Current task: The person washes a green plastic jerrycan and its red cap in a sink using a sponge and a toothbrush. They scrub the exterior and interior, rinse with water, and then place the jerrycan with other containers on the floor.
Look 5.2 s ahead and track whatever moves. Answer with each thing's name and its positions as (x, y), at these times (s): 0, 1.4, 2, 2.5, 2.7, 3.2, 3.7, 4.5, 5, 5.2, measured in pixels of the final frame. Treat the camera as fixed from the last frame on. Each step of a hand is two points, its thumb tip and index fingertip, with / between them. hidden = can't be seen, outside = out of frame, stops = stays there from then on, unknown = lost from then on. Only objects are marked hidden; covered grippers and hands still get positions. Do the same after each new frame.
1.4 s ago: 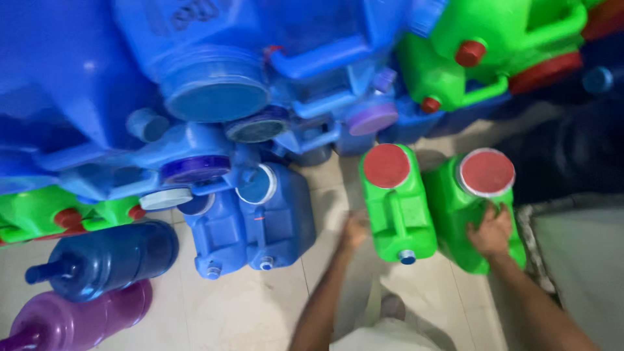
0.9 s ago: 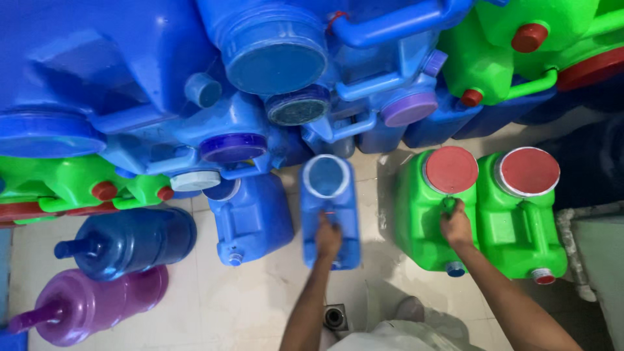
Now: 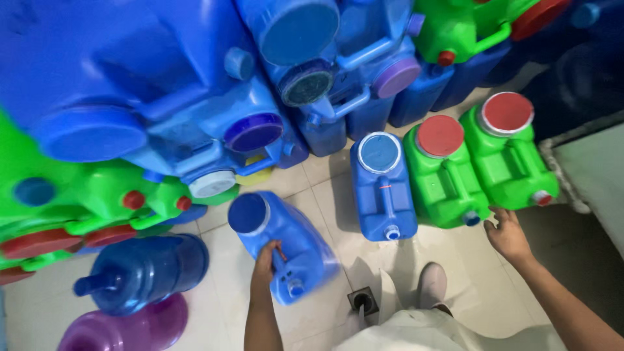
blue jerrycan with dark blue cap: (285, 246) (516, 192) (494, 194) (494, 194) (494, 194) (494, 194) (494, 194) (494, 194) hidden hidden
green jerrycan with red cap and blue spout: hidden (51, 83) (51, 83) (51, 83) (60, 74) outside hidden outside outside outside
left hand: (279, 238)/(285, 242) (480, 259)/(479, 247) (261, 216)/(262, 210) (107, 166)/(120, 161) (84, 130)/(98, 132) outside unknown
right hand: (487, 221)/(494, 205) (601, 323)/(591, 305) (450, 236)/(440, 229) (363, 230)/(358, 223) (357, 215)/(353, 209) (385, 230)/(380, 222) outside unknown

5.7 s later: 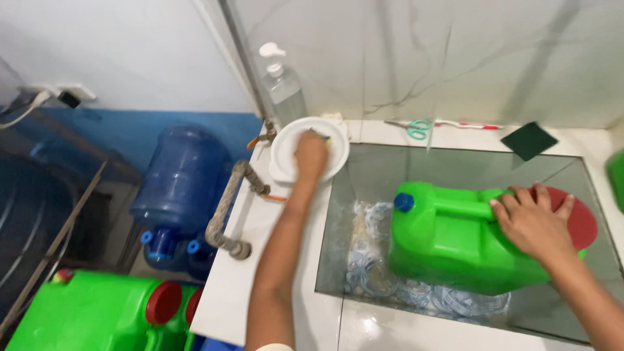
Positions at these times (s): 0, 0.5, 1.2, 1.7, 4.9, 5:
green jerrycan with red cap and blue spout: (478, 237) (464, 227) (497, 240) outside outside outside
left hand: (325, 149)/(314, 139) (266, 143)/(244, 147) (441, 174)/(444, 184) outside unknown
right hand: (495, 203)/(501, 195) (479, 209)/(487, 200) (507, 227)/(529, 197) outside unknown

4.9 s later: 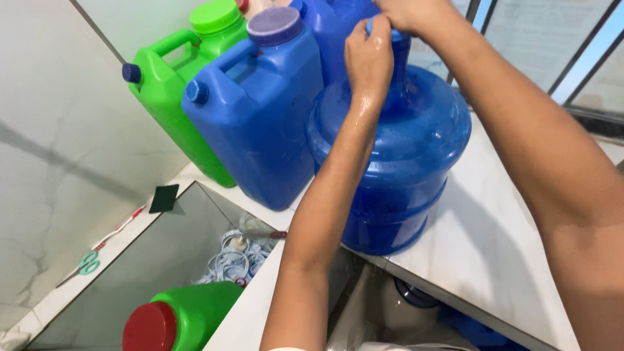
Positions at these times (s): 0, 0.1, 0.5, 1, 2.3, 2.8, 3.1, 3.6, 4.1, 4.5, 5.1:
large round blue water bottle: (390, 156) (388, 148) (386, 152) (397, 157) outside outside outside outside outside outside outside
small blue bottle cap: (390, 31) (391, 19) (409, 11) outside hidden hidden hidden hidden hidden hidden hidden
blue jerrycan with light blue spout: (258, 117) (258, 117) (258, 117) (258, 117) (258, 117) (258, 117) (258, 117) (258, 117) (258, 117) (258, 117) (253, 129)
left hand: (378, 15)/(382, 21) (375, 7)/(378, 9) (370, 7)/outside outside outside outside outside outside outside (322, 78)/(318, 69) (208, 54)/(218, 53)

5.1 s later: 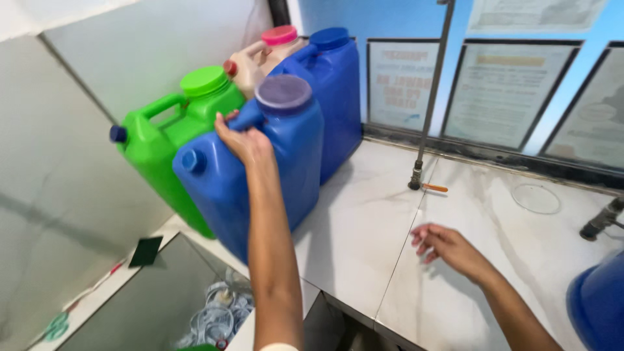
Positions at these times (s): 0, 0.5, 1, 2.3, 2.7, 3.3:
blue jerrycan with light blue spout: (249, 175) (288, 205) (280, 187) (281, 165) (284, 154) (355, 198)
wide purple screw cap: (284, 94) (418, 207) hidden hidden hidden (467, 303)
left hand: (214, 113)/(223, 112) (417, 229)/(411, 234) (423, 236)/(417, 234) (424, 226)/(419, 207) (410, 219)/(409, 199) (290, 88)/(294, 103)
right hand: (422, 230)/(410, 235) (441, 201)/(416, 222) (415, 231)/(393, 235) (402, 224)/(388, 227) (396, 244)/(420, 221) (472, 279)/(459, 278)

